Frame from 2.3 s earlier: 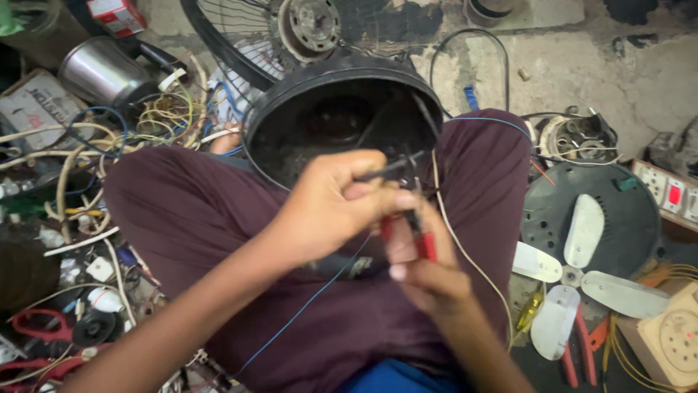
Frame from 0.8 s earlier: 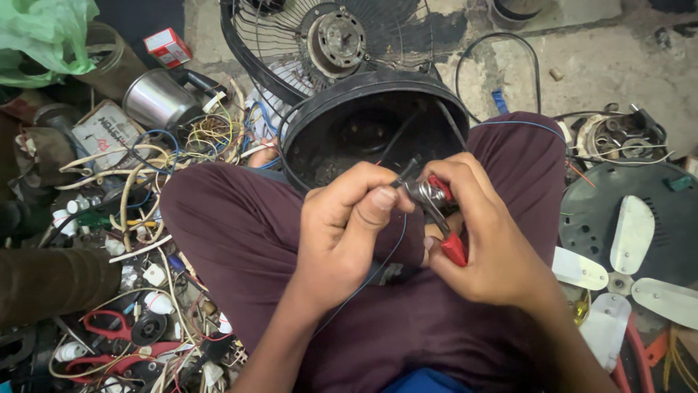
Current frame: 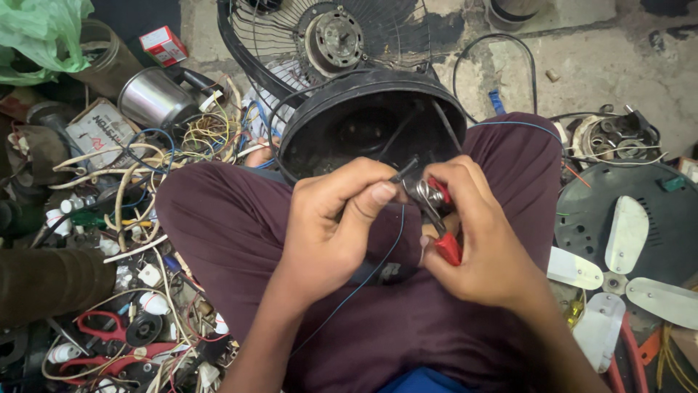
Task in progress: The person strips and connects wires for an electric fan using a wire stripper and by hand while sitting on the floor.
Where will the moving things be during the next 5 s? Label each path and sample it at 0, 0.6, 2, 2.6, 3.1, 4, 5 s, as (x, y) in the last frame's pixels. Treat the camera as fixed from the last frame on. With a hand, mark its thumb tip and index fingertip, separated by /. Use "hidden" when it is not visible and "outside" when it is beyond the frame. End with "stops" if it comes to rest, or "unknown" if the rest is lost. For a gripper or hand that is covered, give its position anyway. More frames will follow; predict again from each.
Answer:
red-handled wire stripper: (431, 207) (425, 201) (420, 198) (420, 198) (420, 198) (424, 195) (438, 216)
black power cable: (399, 175) (395, 171) (391, 164) (389, 165) (392, 168) (387, 168) (404, 197)
left hand: (389, 185)/(396, 189) (386, 182)/(396, 183) (383, 175)/(386, 175) (379, 176)/(381, 174) (381, 179)/(384, 179) (377, 180)/(390, 187) (390, 204)/(404, 219)
right hand: (426, 239)/(424, 176) (425, 237)/(419, 170) (418, 236)/(424, 160) (422, 236)/(426, 167) (418, 238)/(420, 163) (424, 225)/(424, 185) (494, 284)/(404, 241)

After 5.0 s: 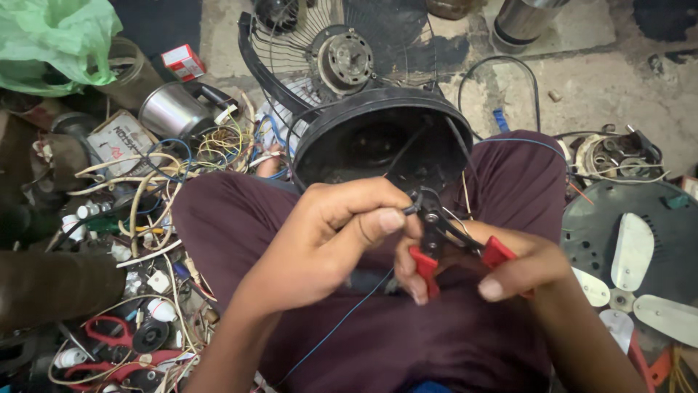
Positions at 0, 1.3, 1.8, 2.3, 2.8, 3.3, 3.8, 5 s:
red-handled wire stripper: (442, 229) (488, 203) (491, 195) (478, 186) (466, 200) (482, 208) (478, 216) (476, 236)
black power cable: (410, 210) (439, 171) (459, 167) (331, 171) (342, 162) (468, 165) (456, 173) (364, 233)
left hand: (396, 215)/(409, 230) (439, 187)/(447, 182) (443, 186)/(454, 155) (435, 163)/(452, 123) (433, 165)/(449, 134) (447, 176)/(463, 161) (442, 182)/(461, 180) (423, 193)/(417, 180)
right hand: (496, 295)/(409, 252) (476, 242)/(504, 169) (478, 248)/(502, 175) (456, 239)/(491, 178) (445, 237)/(468, 196) (480, 270)/(446, 214) (507, 287)/(436, 225) (410, 318)/(417, 298)

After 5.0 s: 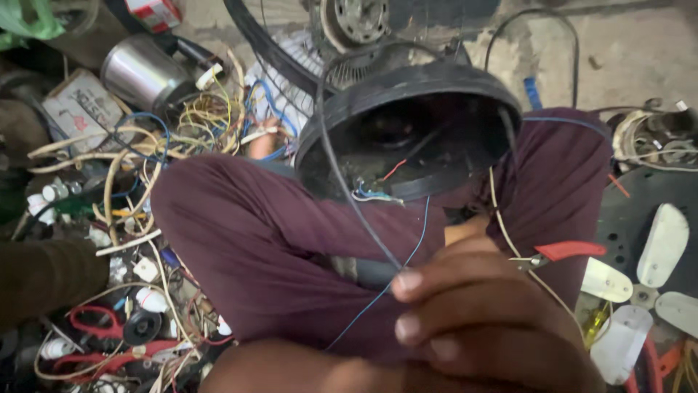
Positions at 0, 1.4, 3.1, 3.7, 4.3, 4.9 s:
black power cable: (376, 240) (395, 219) (362, 244) (476, 145) (486, 161) (461, 152)
left hand: (448, 180)/(441, 164) (431, 269)/(425, 291) (548, 214)/(527, 213) (463, 176)/(467, 147) (473, 179)/(468, 161) (446, 161)/(445, 152)
right hand: (446, 376)/(451, 336) (466, 358)/(447, 303) (430, 257)/(425, 222) (497, 185)/(497, 148) (495, 171)/(507, 156) (476, 162)/(482, 153)

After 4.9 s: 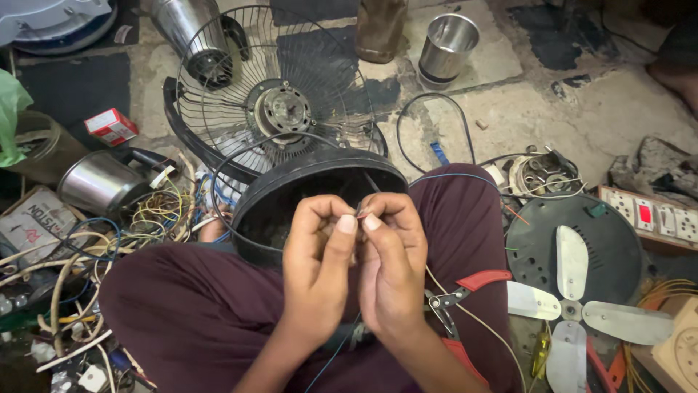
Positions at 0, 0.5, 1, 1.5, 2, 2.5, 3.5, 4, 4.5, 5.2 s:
red-handled wire stripper: (449, 301) (449, 301) (504, 294) (468, 259) (392, 246) (401, 249) (397, 238) (416, 223) (411, 221) (403, 233)
black power cable: (359, 215) (367, 230) (371, 230) (369, 230) (364, 230) (369, 227) (351, 220) (348, 224) (346, 224) (352, 237)
left hand: (348, 223)/(348, 217) (371, 243)/(365, 222) (372, 246)/(368, 222) (366, 241)/(371, 230) (364, 237)/(360, 229) (366, 236)/(364, 225) (342, 223)/(352, 234) (332, 235)/(340, 227) (326, 236)/(334, 228) (334, 248)/(341, 237)
right hand: (371, 221)/(375, 214) (439, 361)/(456, 261) (500, 332)/(500, 270) (444, 296)/(452, 245) (381, 281)/(388, 222) (390, 274)/(399, 234) (391, 268)/(395, 215) (442, 264)/(416, 186) (441, 263)/(416, 190) (441, 274)/(406, 206)

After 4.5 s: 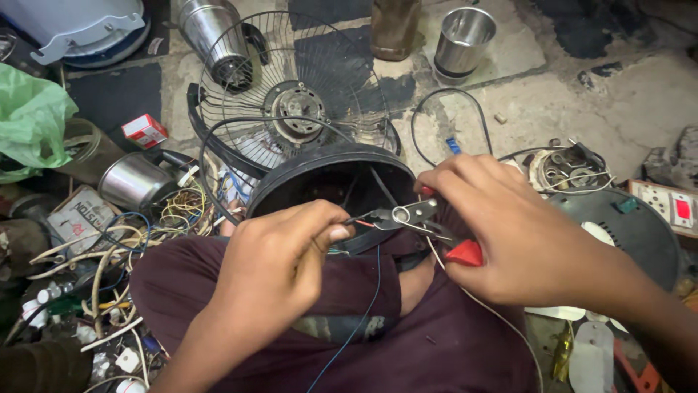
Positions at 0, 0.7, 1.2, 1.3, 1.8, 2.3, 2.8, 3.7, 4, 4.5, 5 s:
red-handled wire stripper: (414, 217) (408, 230) (403, 228) (404, 228) (403, 232) (403, 230) (404, 231) (401, 235) (408, 231) (438, 286) (438, 286)
black power cable: (350, 221) (357, 233) (355, 233) (355, 234) (356, 238) (357, 236) (358, 240) (350, 244) (348, 240) (323, 232) (317, 228)
left hand: (330, 232)/(338, 224) (338, 243)/(345, 233) (333, 243)/(344, 234) (332, 245)/(344, 234) (339, 247)/(343, 238) (336, 248)/(343, 237) (330, 250)/(343, 236) (322, 251)/(335, 240) (329, 249)/(332, 239) (310, 244)/(313, 222) (322, 245)/(301, 226)
right hand: (450, 262)/(424, 186) (450, 273)/(414, 203) (445, 268)/(409, 197) (442, 268)/(409, 196) (442, 271)/(415, 202) (443, 270)/(411, 198) (447, 269)/(411, 200) (443, 253)/(423, 212) (455, 265)/(426, 208) (406, 269)/(397, 228) (331, 240)/(333, 223)

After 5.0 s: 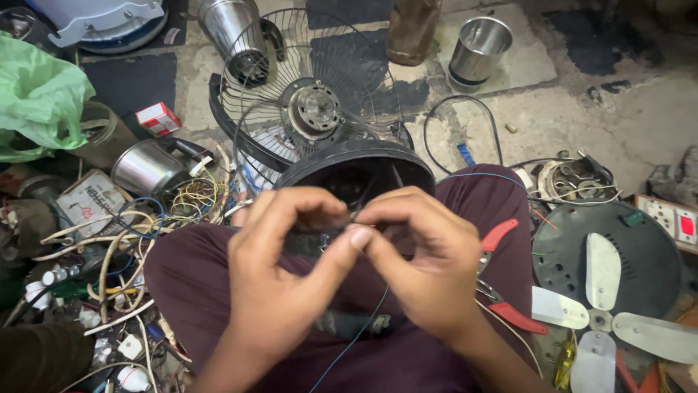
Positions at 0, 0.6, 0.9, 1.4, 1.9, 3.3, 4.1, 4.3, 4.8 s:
red-handled wire stripper: (487, 286) (487, 286) (487, 286) (487, 286) (487, 286) (478, 208) (445, 208) stops
black power cable: (350, 218) (288, 234) (289, 233) (297, 233) (309, 216) (399, 206) (399, 215) stops
left hand: (356, 234)/(336, 215) (277, 220)/(277, 225) (266, 229)/(275, 233) (268, 234)/(283, 228) (317, 219)/(310, 203) (371, 220)/(385, 204) (369, 231)/(388, 215) (373, 231)/(390, 213) (370, 234)/(394, 210)
right hand: (362, 232)/(365, 214) (299, 236)/(305, 223) (306, 238)/(309, 225) (321, 229)/(315, 221) (420, 268)/(432, 194) (492, 237)/(475, 171) (459, 239)/(451, 171) (461, 238)/(451, 171) (462, 243)/(454, 186)

